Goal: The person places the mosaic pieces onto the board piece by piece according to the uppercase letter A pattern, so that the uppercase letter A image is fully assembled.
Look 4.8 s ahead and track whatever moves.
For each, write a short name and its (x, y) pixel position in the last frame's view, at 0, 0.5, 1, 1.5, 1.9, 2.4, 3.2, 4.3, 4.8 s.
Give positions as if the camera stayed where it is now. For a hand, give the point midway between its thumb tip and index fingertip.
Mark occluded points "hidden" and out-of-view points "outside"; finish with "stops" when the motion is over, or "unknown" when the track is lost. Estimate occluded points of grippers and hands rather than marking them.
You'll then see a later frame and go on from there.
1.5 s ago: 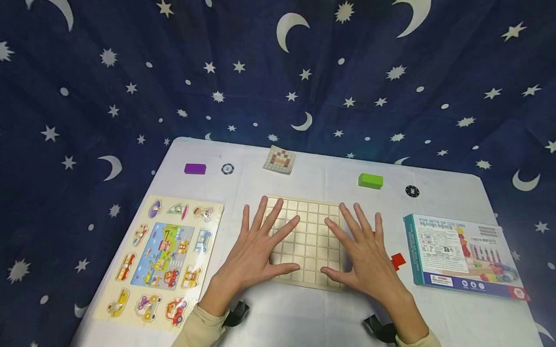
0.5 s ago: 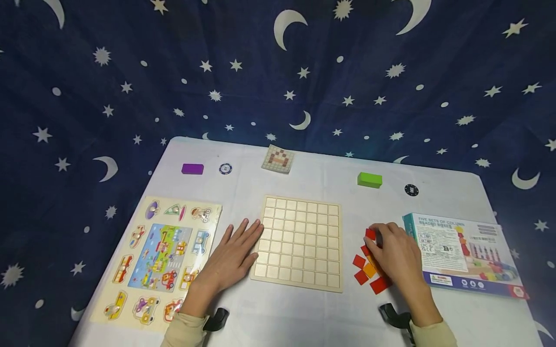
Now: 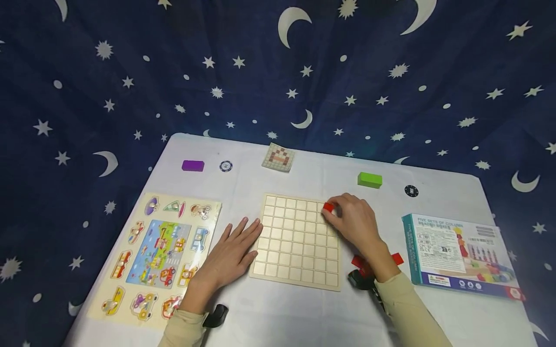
red square tile: (328, 207) (302, 203) stops
red square tile: (366, 248) (366, 248) (366, 248) (366, 248) (366, 248) (368, 245) (316, 218) (312, 216) (312, 216)
right hand: (329, 209) (302, 205) (304, 206) (359, 222) (371, 244) (367, 246) (316, 218) (363, 240) (381, 252)

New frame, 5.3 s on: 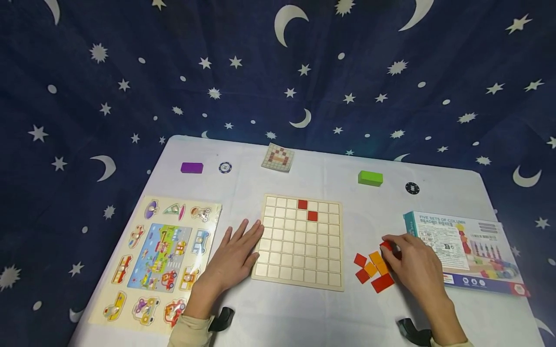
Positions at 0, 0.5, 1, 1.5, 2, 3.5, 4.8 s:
red square tile: (386, 246) (360, 235) (323, 227) stops
red square tile: (393, 264) (393, 264) (393, 264) (393, 264) hidden (324, 239) (323, 239)
right hand: (387, 248) (360, 236) (321, 229) (327, 230) (381, 253) (329, 241) (400, 260)

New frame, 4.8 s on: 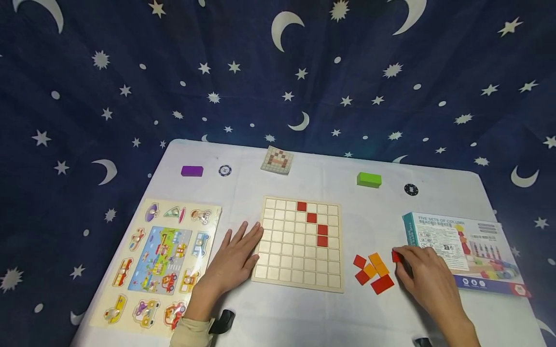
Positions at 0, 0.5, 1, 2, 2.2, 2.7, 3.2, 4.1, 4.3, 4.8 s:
red square tile: (396, 256) (332, 253) (322, 252) stops
red square tile: (360, 261) hidden hidden (360, 260) (360, 259) (312, 221) (290, 214) stops
red square tile: (361, 278) (361, 278) (361, 278) (361, 278) (361, 278) hidden hidden hidden (362, 278) (355, 262)
right hand: (399, 261) (337, 254) (323, 255) (361, 264) (361, 261) (314, 223) (289, 216) (353, 266) (361, 281) (355, 265)

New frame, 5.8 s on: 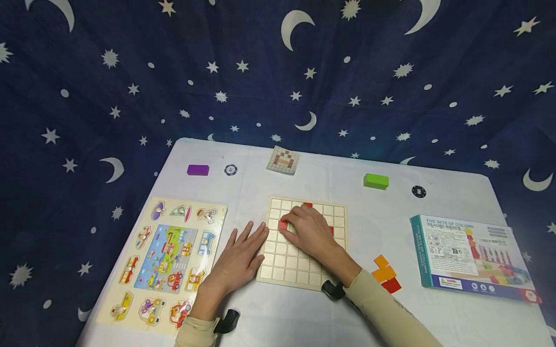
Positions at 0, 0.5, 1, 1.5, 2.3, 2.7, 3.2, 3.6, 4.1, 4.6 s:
red square tile: (388, 287) (387, 289) (387, 290) (386, 292) (325, 254) (284, 237) stops
right hand: (284, 227) (293, 228) (348, 257) (382, 297) (325, 258) (283, 240) (283, 242) (329, 259) (392, 291) (389, 288)

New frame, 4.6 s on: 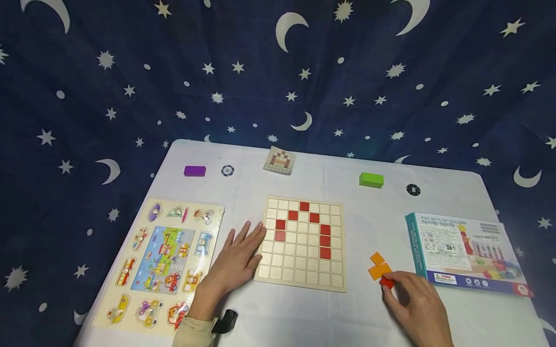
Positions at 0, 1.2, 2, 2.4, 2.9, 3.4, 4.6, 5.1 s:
red square tile: (387, 282) (278, 247) stops
orange square tile: (377, 258) (377, 258) (377, 260) (377, 258) (330, 242) (292, 237) stops
orange square tile: (375, 273) (375, 273) (375, 273) (375, 273) (375, 273) (375, 273) (373, 272) (328, 246)
right hand: (385, 285) (280, 252) (373, 258) (380, 261) (332, 243) (292, 239) (369, 273) (326, 248)

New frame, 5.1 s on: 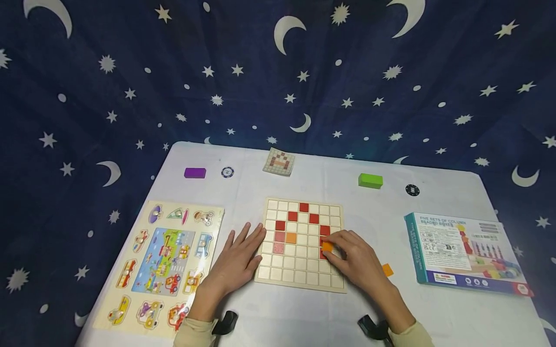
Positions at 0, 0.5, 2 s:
orange square tile: (328, 247) (302, 239) (302, 239)
right hand: (326, 249) (300, 242) (385, 272)

